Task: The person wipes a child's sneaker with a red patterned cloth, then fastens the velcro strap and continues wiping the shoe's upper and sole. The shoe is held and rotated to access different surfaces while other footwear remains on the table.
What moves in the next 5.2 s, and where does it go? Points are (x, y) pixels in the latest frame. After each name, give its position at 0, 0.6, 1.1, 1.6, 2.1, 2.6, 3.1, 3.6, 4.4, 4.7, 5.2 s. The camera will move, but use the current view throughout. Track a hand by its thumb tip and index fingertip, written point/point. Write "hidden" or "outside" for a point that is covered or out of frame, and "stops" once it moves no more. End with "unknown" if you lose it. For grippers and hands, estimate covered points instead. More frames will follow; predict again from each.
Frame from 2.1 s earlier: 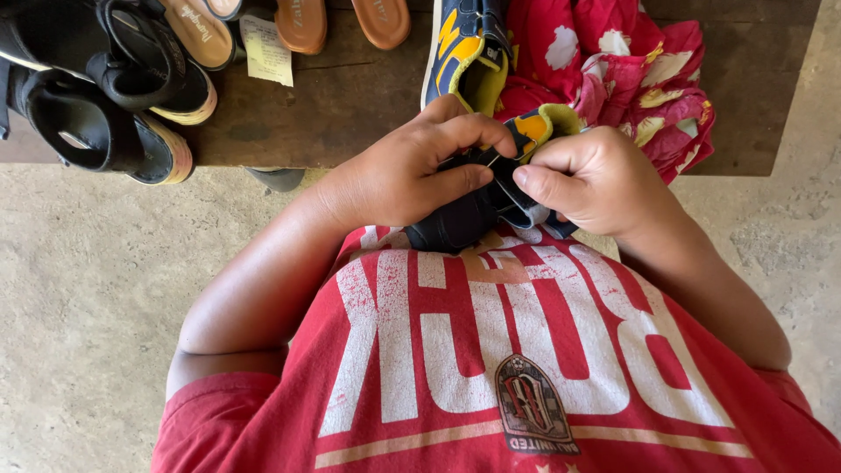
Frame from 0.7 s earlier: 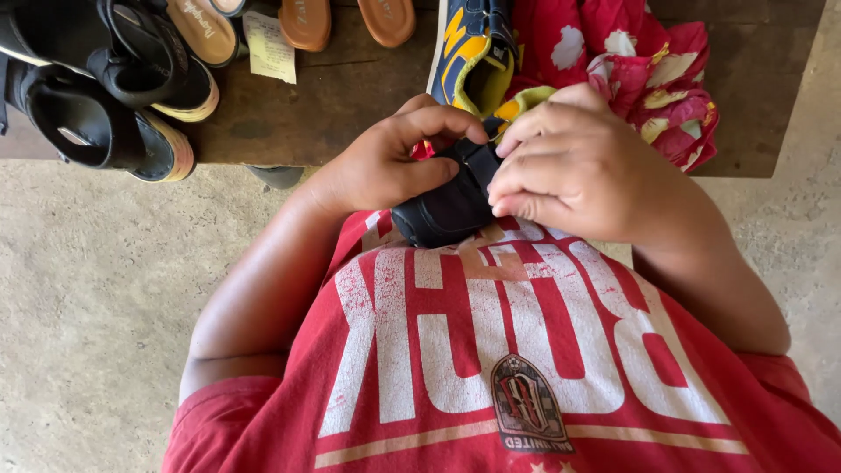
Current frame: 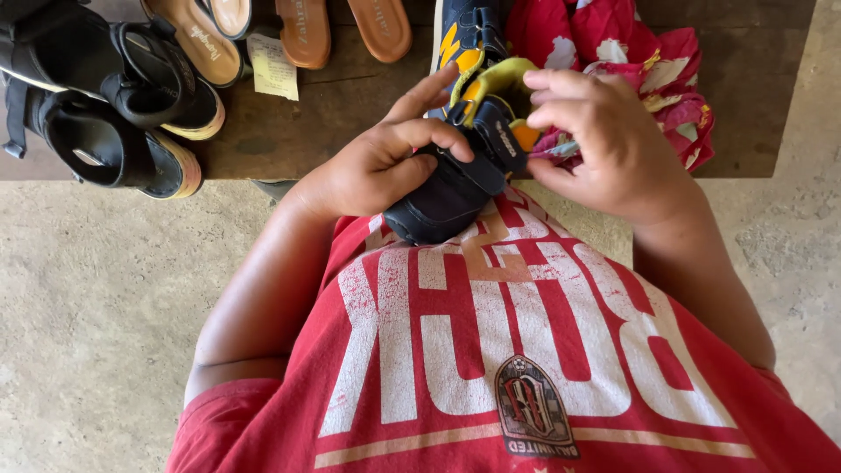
navy and yellow child's sneaker: (473, 158) (490, 179) (499, 178) (523, 167) (522, 168) (530, 168) (522, 171) (517, 190) (533, 198) (541, 189) (544, 180)
left hand: (422, 169)/(463, 160) (440, 185)/(464, 155) (489, 167)/(480, 131) (505, 134)/(511, 90) (481, 124)/(487, 110) (500, 145)/(501, 108) (484, 142)/(481, 122) (506, 152)/(522, 130) (514, 160)/(521, 67) (512, 169)/(533, 82) (525, 173)/(559, 129)
right hand: (524, 158)/(535, 117) (595, 95)/(610, 42) (576, 127)/(560, 131) (604, 152)/(582, 134) (622, 199)/(584, 182) (632, 207)/(593, 187) (618, 181)/(587, 180) (554, 144)/(568, 164) (536, 148)/(547, 124) (548, 119)/(551, 109) (618, 188)/(610, 175)

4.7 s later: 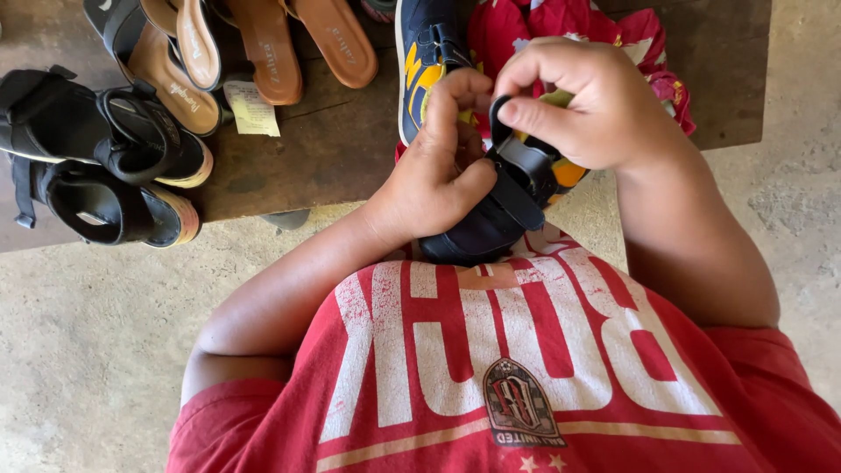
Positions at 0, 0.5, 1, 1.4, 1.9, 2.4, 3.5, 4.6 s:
navy and yellow child's sneaker: (510, 184) (512, 175) (514, 145) (478, 92) (409, 56) (446, 76) (517, 151) outside
red patterned cloth: (591, 37) (591, 37) (591, 37) (591, 37) (591, 37) outside (545, 38) outside
left hand: (482, 167)/(485, 81) (494, 170)/(520, 122) (497, 145)/(513, 97) (369, 93)/(413, 33) (378, 60)/(381, 23) outside (496, 162)/(495, 28) (471, 34)/outside
right hand: (503, 115)/(506, 105) (582, 173)/(572, 161) (532, 145)/(548, 112) (514, 42)/(531, 30) outside outside outside outside

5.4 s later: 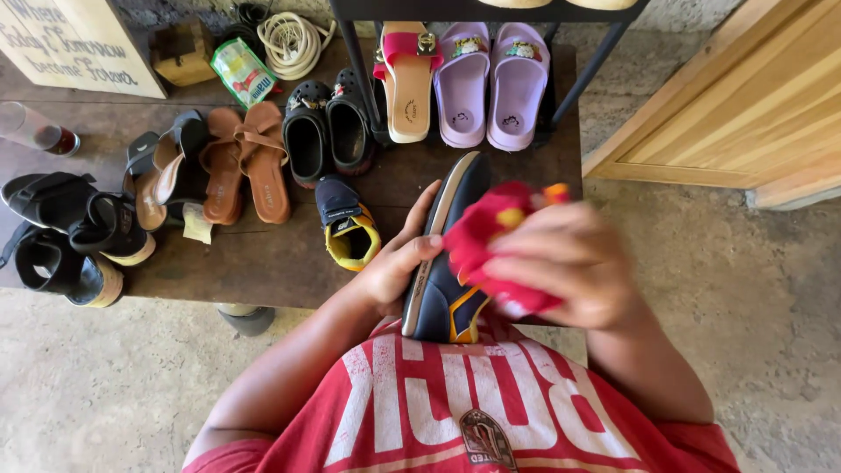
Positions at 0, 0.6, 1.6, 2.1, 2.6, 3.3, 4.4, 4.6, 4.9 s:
navy and yellow child's sneaker: (447, 256) (441, 201) (448, 263) (408, 297) (418, 247) (445, 271) (448, 237) (390, 193) (449, 233)
red patterned cloth: (499, 243) (462, 260) (492, 216) (448, 213) (454, 220) (496, 204) (505, 171) (456, 219) (478, 117)
left hand: (438, 238)/(440, 184) (424, 218)/(426, 181) (423, 217)/(434, 186) (411, 230)/(427, 180) (415, 218)/(428, 177) (408, 278)/(438, 193) (388, 177)/(465, 186) (324, 150)/(403, 148) (384, 171)/(464, 183)
right hand: (502, 292)/(501, 263) (451, 341)/(419, 330) (462, 190)/(461, 172) (444, 304)/(419, 288) (434, 315)/(412, 296) (498, 165)/(481, 153) (514, 154)/(509, 133) (441, 311)/(428, 224) (491, 106)/(492, 52)

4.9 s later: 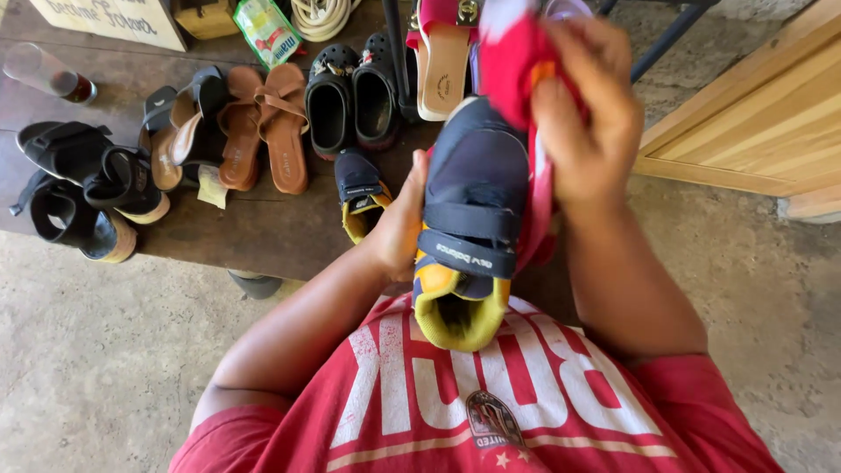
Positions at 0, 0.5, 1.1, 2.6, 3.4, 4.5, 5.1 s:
navy and yellow child's sneaker: (473, 221) (456, 202) (429, 166) (468, 143) (393, 80) (507, 225) (509, 241)
red patterned cloth: (523, 99) (519, 136) (508, 169) (540, 154) (495, 202) (607, 164) (597, 190)
left hand: (412, 149)/(493, 169) (390, 137)/(462, 145) (340, 114)/(434, 112) (405, 155)/(424, 99) (300, 98)/(373, 56) (437, 154)/(510, 161) (502, 172)/(540, 174)
right hand: (540, 87)/(548, 27) (520, 160)/(514, 122) (495, 191)/(496, 178) (558, 144)/(549, 126) (457, 203)/(450, 197) (594, 172)/(585, 156) (597, 150)/(615, 122)

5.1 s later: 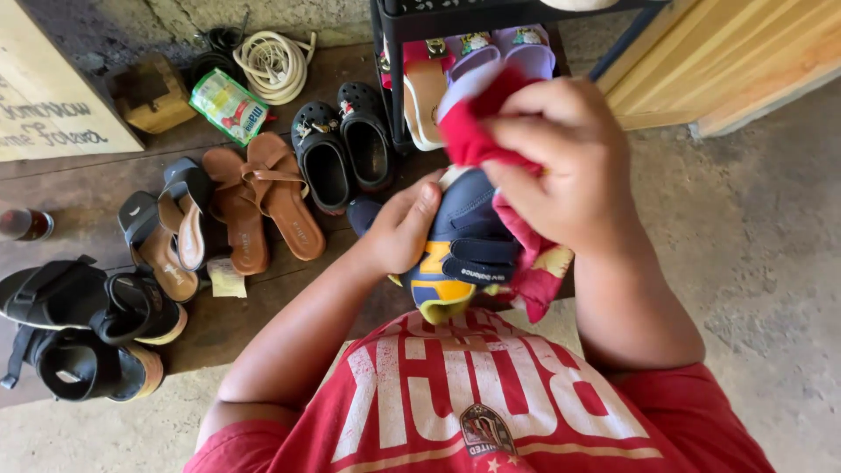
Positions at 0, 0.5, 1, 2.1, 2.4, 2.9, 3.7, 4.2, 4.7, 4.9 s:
navy and yellow child's sneaker: (460, 243) (455, 244) (473, 211) (452, 228) (456, 258) (441, 190) (403, 138) (404, 145) (441, 238) (462, 244)
red patterned cloth: (506, 177) (528, 173) (554, 181) (514, 180) (538, 219) (523, 252) (453, 219) (467, 245) (454, 221) (517, 213)
left hand: (429, 183)/(471, 172) (391, 172)/(458, 175) (428, 198)/(461, 165) (373, 191)/(470, 176) (408, 195)/(483, 210) (374, 161)/(459, 160) (342, 131)/(408, 119) (357, 134)/(391, 122) (438, 205)/(449, 178) (457, 220)/(450, 180)
right hand: (494, 142)/(500, 113) (504, 200)/(501, 171) (556, 169)/(555, 146) (510, 207)/(512, 186) (526, 214)/(528, 204) (517, 212)/(520, 191) (432, 276)/(421, 241) (479, 254)/(477, 236) (445, 283)/(429, 260) (520, 177)/(521, 168)

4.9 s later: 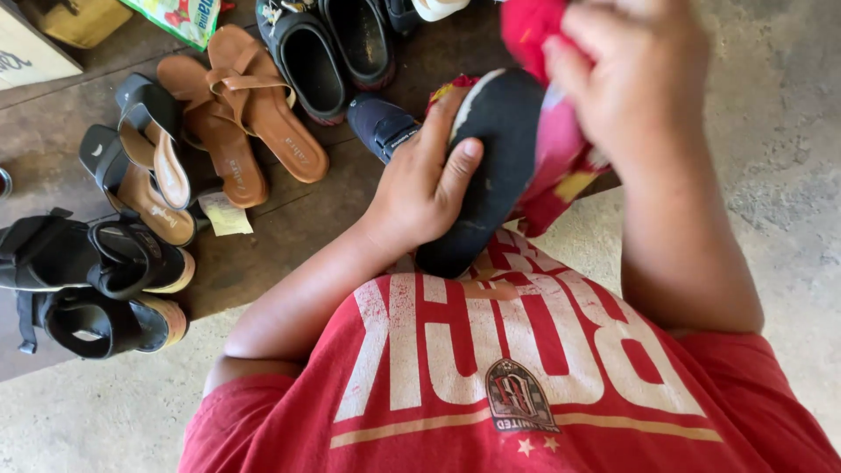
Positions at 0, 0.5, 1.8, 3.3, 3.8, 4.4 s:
navy and yellow child's sneaker: (484, 171) (470, 175) (439, 177) (408, 159) (420, 151) (408, 132)
red patterned cloth: (552, 125) (557, 117) (569, 92) (550, 109) (551, 117) (575, 135)
left hand: (477, 140)/(465, 85) (439, 136)/(450, 101) (383, 148)/(455, 149) (366, 133)/(402, 131) (382, 120)/(377, 108) (534, 203)/(540, 109)
right hand: (557, 75)/(560, 62) (553, 56)/(570, 37) (613, 110)/(599, 58) (623, 61)/outside (667, 16)/(657, 18) (677, 19)/(655, 28)

